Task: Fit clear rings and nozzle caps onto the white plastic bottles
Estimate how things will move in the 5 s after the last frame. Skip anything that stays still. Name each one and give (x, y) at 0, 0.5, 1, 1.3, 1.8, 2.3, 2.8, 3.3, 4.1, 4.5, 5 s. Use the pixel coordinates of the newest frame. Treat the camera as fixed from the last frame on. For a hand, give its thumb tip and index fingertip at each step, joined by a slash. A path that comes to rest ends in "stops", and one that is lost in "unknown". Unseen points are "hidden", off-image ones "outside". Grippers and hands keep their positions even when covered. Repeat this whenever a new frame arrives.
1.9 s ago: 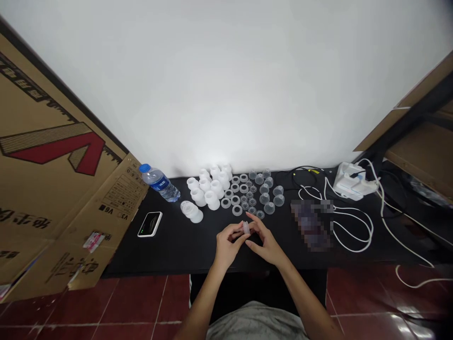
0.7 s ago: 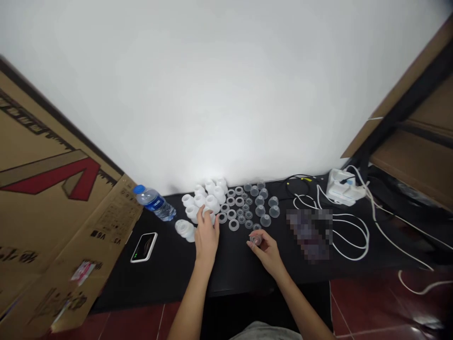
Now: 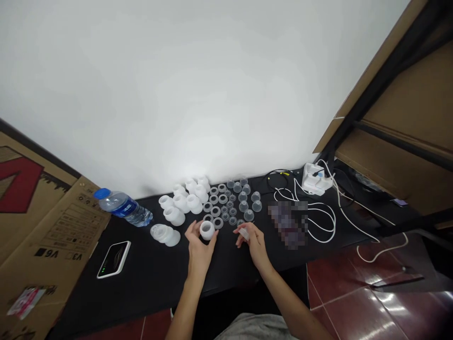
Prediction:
white plastic bottle: (207, 231) (224, 241) (225, 242) (220, 243) (217, 240) (214, 240) (217, 238) (219, 236) (222, 235) (222, 237) (224, 238)
clear ring with nozzle: (244, 232) (249, 232) (239, 232) (234, 233) (233, 233) (230, 236) (234, 237) (237, 234) (238, 234) stops
left hand: (214, 231)/(197, 221) (224, 245)/(223, 232) (225, 248)/(222, 235) (216, 246)/(216, 235) (208, 244)/(211, 237) (204, 238)/(202, 237) (207, 240)/(205, 230) (210, 243)/(207, 232) (215, 242)/(209, 228) (217, 243)/(214, 231) (221, 245)/(217, 229)
right hand: (249, 223)/(239, 228) (254, 223)/(250, 227) (245, 227)/(240, 226) (240, 232)/(237, 228) (238, 233)/(235, 227) (236, 239)/(236, 232) (238, 231)/(242, 243) (243, 226)/(246, 245) (238, 233)/(235, 228) (236, 237)/(236, 228) (239, 235)/(237, 224)

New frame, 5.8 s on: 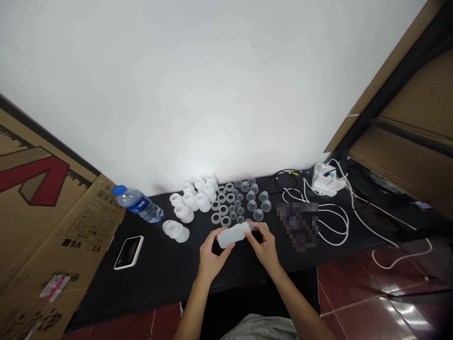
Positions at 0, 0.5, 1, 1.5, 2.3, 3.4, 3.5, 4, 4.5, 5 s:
white plastic bottle: (231, 235) (230, 233) (223, 230) (221, 229) (233, 234) (233, 234) (233, 234) (237, 241) (205, 226) (202, 224)
clear ring with nozzle: (246, 228) (244, 225) (239, 221) (235, 219) (248, 229) (247, 230) (248, 230) (250, 241) (203, 222) (199, 219)
clear dome cap: (258, 215) (258, 215) (258, 215) (258, 224) (257, 225) (253, 229) (253, 228) (256, 241) (202, 219) (198, 217)
left hand: (230, 243)/(224, 229) (228, 241)/(222, 229) (223, 237)/(215, 226) (221, 236)/(213, 225) (232, 243)/(226, 227) (231, 242)/(226, 226) (231, 242)/(226, 227) (232, 245)/(234, 232) (210, 229)/(200, 223) (224, 239)/(224, 226)
right hand: (247, 232)/(248, 224) (257, 222)/(266, 220) (261, 221)/(267, 205) (254, 225)/(254, 219) (263, 222)/(261, 219) (258, 229)/(258, 228) (257, 230)/(259, 230) (258, 236)/(254, 232) (250, 236)/(245, 231) (240, 237)/(232, 223)

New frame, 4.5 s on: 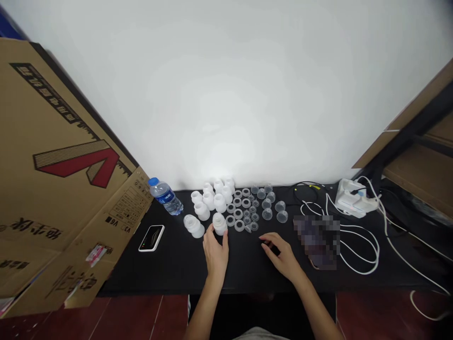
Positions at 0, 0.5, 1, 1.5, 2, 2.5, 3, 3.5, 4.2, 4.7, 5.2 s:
clear screw ring: (239, 226) (239, 226) (239, 236) (234, 232) (244, 239) (247, 240) (246, 245) (251, 246) (251, 250) (255, 250) (255, 252)
clear nozzle tip: (254, 226) (254, 226) (250, 230) (245, 234) (249, 246) (249, 242) (250, 243) (252, 245) (253, 248) stops
left hand: (225, 230)/(215, 222) (237, 242)/(239, 230) (240, 240)/(242, 238) (233, 233)/(233, 235) (241, 239)/(242, 242) (249, 250)/(244, 241) (245, 246)/(246, 241) (249, 248)/(253, 241) (248, 250)/(252, 248) (251, 257)/(258, 249) (251, 262)/(256, 247)
right hand: (264, 245)/(259, 239) (253, 244)/(246, 227) (256, 243)/(246, 231) (256, 244)/(249, 237) (259, 251)/(254, 246) (257, 254)/(251, 244) (255, 248)/(255, 247) (254, 246)/(253, 246) (255, 251)/(256, 252) (258, 250)/(259, 252) (260, 253)/(259, 253)

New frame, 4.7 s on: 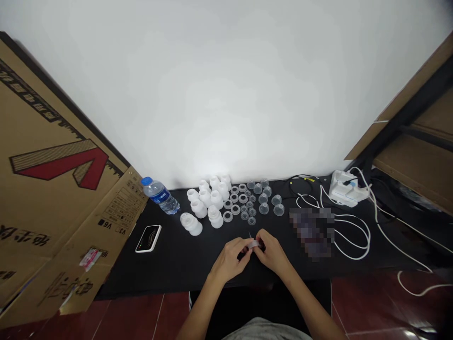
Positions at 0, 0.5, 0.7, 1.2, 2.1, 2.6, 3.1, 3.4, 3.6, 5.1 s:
white plastic bottle: (216, 219) (216, 219) (216, 219) (216, 219) (205, 234) stops
clear ring with nozzle: (214, 214) (214, 214) (214, 214) (214, 214) (203, 229) stops
clear dome cap: (213, 212) (213, 212) (213, 212) (213, 212) (202, 228) stops
clear screw ring: (253, 244) (253, 246) (254, 245) (257, 245) (261, 239) (262, 237) (262, 236) (263, 234) (264, 235) (271, 229)
clear nozzle tip: (251, 240) (252, 242) (253, 242) (255, 241) (260, 237) (262, 235) (262, 235) (262, 232) (263, 233) (271, 227)
white plastic bottle: (217, 199) (217, 199) (217, 199) (217, 199) (217, 199) (217, 199) (217, 199) (219, 203) (226, 216) (247, 231)
left hand: (250, 250)/(256, 242) (250, 256)/(254, 241) (251, 253)/(256, 240) (254, 253)/(260, 243) (213, 234)/(202, 229) (220, 251)/(216, 250) (229, 209)/(217, 192) (223, 207)/(223, 197) (230, 222)/(233, 211) (250, 236)/(247, 225)
right hand: (256, 244)/(257, 245) (258, 246)/(257, 246) (257, 246)/(253, 242) (258, 243)/(256, 239) (262, 239)/(255, 231) (264, 238)/(255, 232) (264, 236)/(256, 230) (264, 235)/(257, 230) (265, 234)/(257, 229) (273, 229)/(266, 223)

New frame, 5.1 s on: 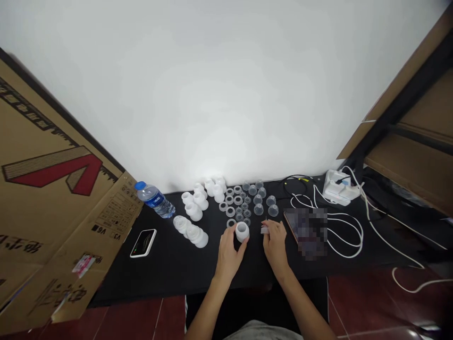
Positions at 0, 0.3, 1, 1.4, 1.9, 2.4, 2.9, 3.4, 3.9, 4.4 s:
clear screw ring: (265, 230) (270, 224) (273, 227) (270, 221) (262, 224) (260, 226) (255, 228) (251, 230) (251, 230) (254, 233)
clear nozzle tip: (265, 228) (270, 222) (273, 224) (270, 219) (263, 223) (263, 226) (258, 228) (256, 229) (255, 230) (259, 232)
left hand: (244, 237)/(241, 226) (244, 238)/(240, 227) (241, 243)/(238, 227) (237, 238)/(236, 231) (237, 239)/(231, 231) (232, 235)/(227, 224) stops
right hand: (267, 230)/(261, 223) (274, 226)/(267, 218) (274, 225)/(269, 218) (278, 219)/(272, 212) (264, 224)/(265, 220) (265, 224)/(265, 225) (263, 227)/(263, 229) (259, 230)/(258, 228) (259, 230)/(258, 229) (262, 226)/(265, 240)

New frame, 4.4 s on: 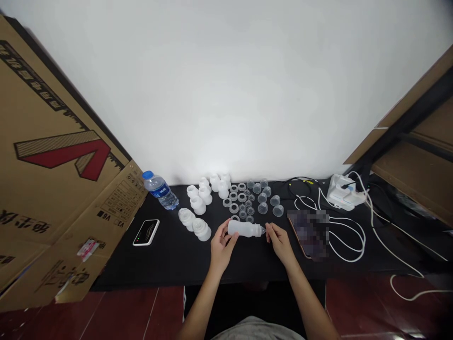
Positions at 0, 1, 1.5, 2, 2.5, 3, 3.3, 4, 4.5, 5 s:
clear screw ring: (258, 230) (256, 231) (257, 231) (257, 231) (261, 230) (262, 231) (263, 230) (238, 226) (228, 221) (244, 210)
clear nozzle tip: (263, 230) (261, 231) (261, 232) (261, 231) (266, 230) (266, 229) (266, 229) (238, 224) (227, 219) (246, 206)
white plastic bottle: (242, 229) (241, 229) (242, 229) (242, 229) (246, 233) (248, 236) (250, 238) (238, 231) (230, 224) (240, 218)
left hand: (236, 232)/(230, 220) (236, 232)/(231, 220) (236, 232)/(232, 221) (237, 233)/(232, 222) (242, 240)/(236, 226) (245, 243)/(242, 229) (248, 247)/(245, 231) (242, 240)/(230, 222) (239, 238)/(221, 221) (247, 231)/(244, 227)
right hand: (267, 224)/(268, 239) (264, 227)/(268, 241) (264, 226)/(269, 242) (255, 237)/(256, 227) (261, 233)/(260, 223) (263, 233)/(265, 222) (266, 233)/(267, 217) (257, 240)/(254, 231) (256, 241)/(252, 235) (259, 234)/(254, 227)

